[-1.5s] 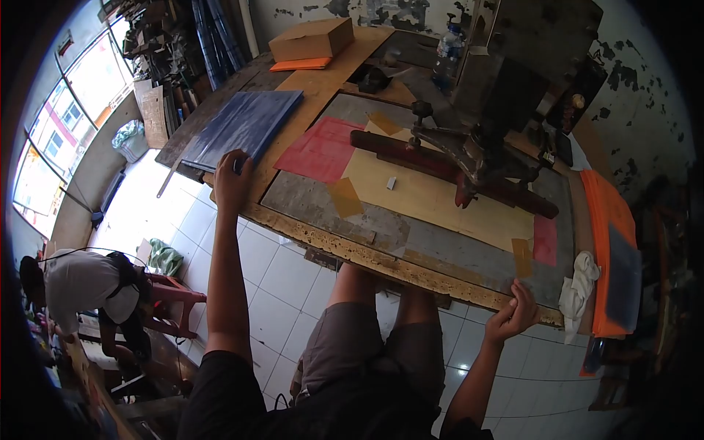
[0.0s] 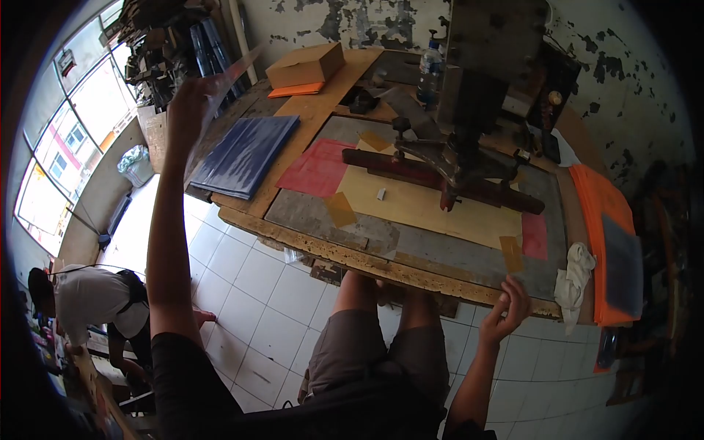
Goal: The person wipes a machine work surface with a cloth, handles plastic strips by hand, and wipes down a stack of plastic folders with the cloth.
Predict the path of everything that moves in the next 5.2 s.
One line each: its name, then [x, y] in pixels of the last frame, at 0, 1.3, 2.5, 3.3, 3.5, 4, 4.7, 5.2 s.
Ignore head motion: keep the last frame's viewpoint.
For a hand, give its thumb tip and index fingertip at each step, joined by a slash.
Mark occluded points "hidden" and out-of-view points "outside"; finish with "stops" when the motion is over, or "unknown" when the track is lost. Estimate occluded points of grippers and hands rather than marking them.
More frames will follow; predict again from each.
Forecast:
white cloth: [573, 280] [575, 262] [526, 276] [506, 272] [504, 261] [526, 239] [460, 231] [519, 240]
clear plastic sheet: [223, 88] [477, 247] [486, 247] stops
left hand: [203, 85]/[209, 82] [417, 321]/[427, 290] [429, 314]/[444, 286] stops
right hand: [504, 293]/[501, 284] [558, 276]/[570, 256] [541, 250]/[529, 247] [503, 307]/[506, 273] [509, 287]/[506, 257] [521, 255]/[526, 230] [462, 248]/[458, 227] [516, 259]/[517, 236]

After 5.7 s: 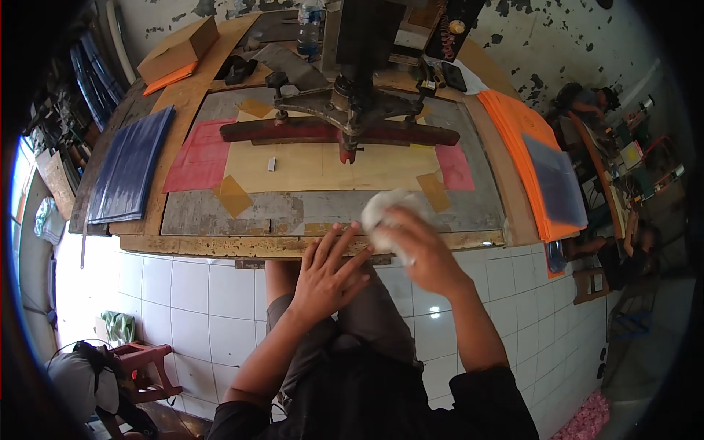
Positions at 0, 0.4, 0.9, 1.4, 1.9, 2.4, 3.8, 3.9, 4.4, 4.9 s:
white cloth: [389, 216] [386, 209] [483, 200] [454, 195] [390, 230] [405, 235] [463, 209] [463, 201] [464, 190] [470, 232]
left hand: [363, 277]/[369, 249] [362, 278]/[367, 250] [367, 278]/[371, 247] [376, 274]/[375, 241] [371, 236]/[367, 194] [366, 234]/[370, 207] [369, 231]/[362, 195] [370, 233]/[363, 197] [424, 254]/[425, 227] [419, 262]/[427, 234]
right hand: [405, 239]/[389, 218] [398, 238]/[380, 219] [481, 218]/[482, 194] [450, 213]/[452, 191] [394, 263]/[376, 243] [406, 268]/[396, 239] [450, 224]/[458, 200] [452, 212]/[459, 189] [457, 203]/[461, 181] [457, 251]/[464, 229]

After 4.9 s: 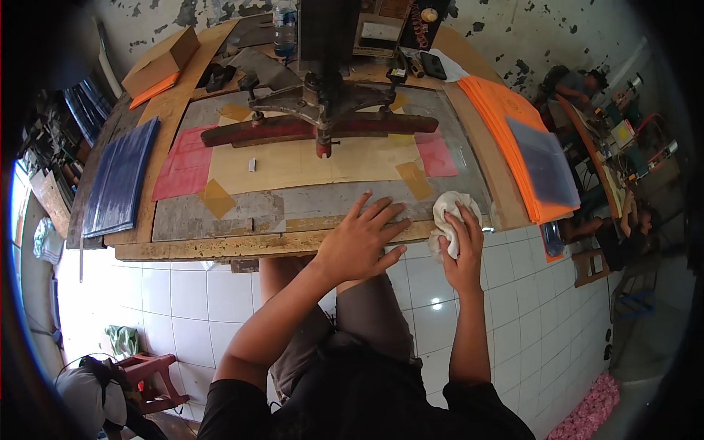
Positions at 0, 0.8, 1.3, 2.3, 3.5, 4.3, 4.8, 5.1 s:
white cloth: [453, 218] [440, 193] [463, 208] [414, 230] [450, 213] [492, 201] [522, 193] [522, 193]
left hand: [402, 251]/[408, 222] [401, 227]/[402, 203] [400, 225]/[401, 200] [399, 221]/[403, 197] [405, 225]/[401, 199] [405, 233]/[400, 203] [404, 233]/[399, 203] [382, 239]/[385, 226]
right hand: [442, 237]/[447, 215] [428, 209]/[433, 186] [449, 226]/[454, 202] [387, 260]/[387, 243] [437, 240]/[436, 209] [493, 216]/[491, 189] [433, 262]/[424, 235] [437, 246]/[428, 230]

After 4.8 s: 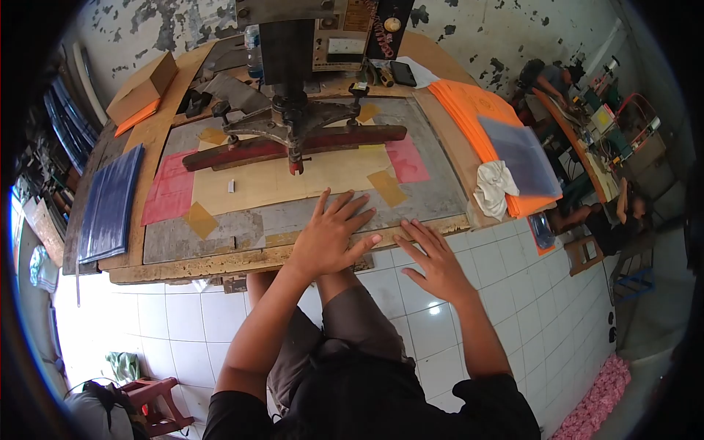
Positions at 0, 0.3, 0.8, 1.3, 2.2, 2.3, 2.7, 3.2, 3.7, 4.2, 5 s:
white cloth: [494, 187] [494, 187] [494, 187] [494, 187] [488, 176] [487, 176] [452, 184] [458, 194] [382, 191] [324, 193] [305, 201]
clear plastic sheet: [361, 199] [361, 200] [388, 269] [359, 204] [356, 196] stops
left hand: [377, 239]/[371, 211] [355, 247]/[357, 234] [317, 268]/[262, 245] [315, 271]/[303, 243] [326, 262]/[320, 231] [326, 262]/[320, 232] [327, 262]/[322, 230] [327, 263]/[321, 230] [328, 265]/[325, 234] stops
right hand: [411, 265]/[399, 239] [413, 249]/[403, 234] [525, 255]/[511, 239] [446, 194]/[454, 174] [482, 184]/[493, 163] [484, 182]/[489, 167] [449, 191]/[450, 175] [455, 218]/[449, 167] [390, 207]/[386, 170] [345, 213]/[320, 187] [327, 216]/[303, 192]

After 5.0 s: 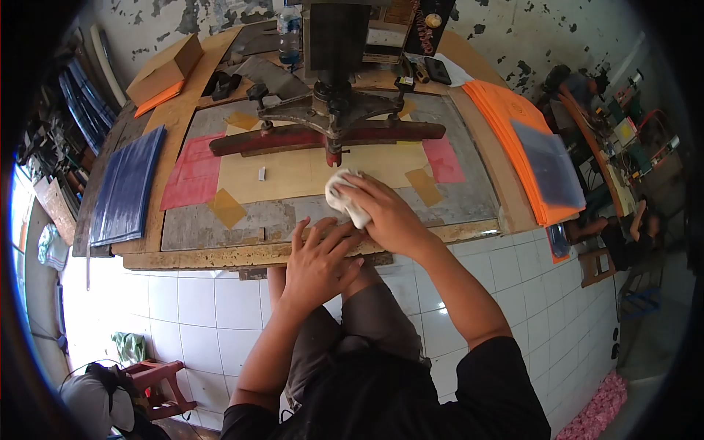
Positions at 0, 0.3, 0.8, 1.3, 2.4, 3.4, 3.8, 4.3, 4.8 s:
white cloth: [345, 196] [474, 167] [463, 161] [485, 191] [432, 200] [375, 228] [420, 222] [455, 220] [492, 226]
left hand: [358, 260]/[361, 235] [359, 259]/[361, 235] [360, 261]/[362, 234] [361, 261]/[363, 233] [374, 250]/[369, 217] [361, 210]/[349, 162] [361, 216]/[364, 192] stops
right hand: [363, 212]/[341, 186] [476, 176]/[472, 153] [460, 177]/[459, 153] [479, 209]/[482, 181] [428, 214]/[433, 185] [389, 248]/[366, 220] [420, 246]/[415, 214] [449, 241]/[450, 210] [479, 236]/[493, 219]

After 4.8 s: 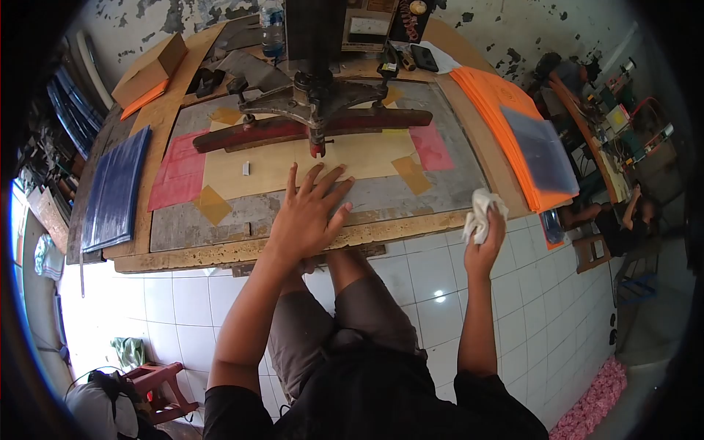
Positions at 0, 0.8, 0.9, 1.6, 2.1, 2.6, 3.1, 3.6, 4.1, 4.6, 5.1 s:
white cloth: [483, 213] [374, 238] [366, 244] [475, 217] [456, 217] [518, 197] [388, 224] [408, 198] [345, 187] [455, 166] [503, 184]
left hand: [344, 207]/[347, 180] [353, 226]/[362, 197] [352, 225]/[361, 195] [354, 226]/[363, 194] [352, 222]/[362, 194] [352, 247]/[360, 218] [366, 276]/[361, 235] [361, 272]/[360, 237] [358, 273]/[359, 237] [355, 273]/[359, 236] [362, 275]/[367, 256]
right hand: [470, 224]/[484, 206] [365, 260]/[361, 233] [359, 261]/[350, 243] [468, 230]/[487, 213] [444, 233]/[462, 207] [517, 204]/[535, 185] [395, 250]/[383, 218] [414, 218]/[406, 185] [363, 207]/[342, 185] [466, 183]/[458, 161] [414, 276]/[411, 251]

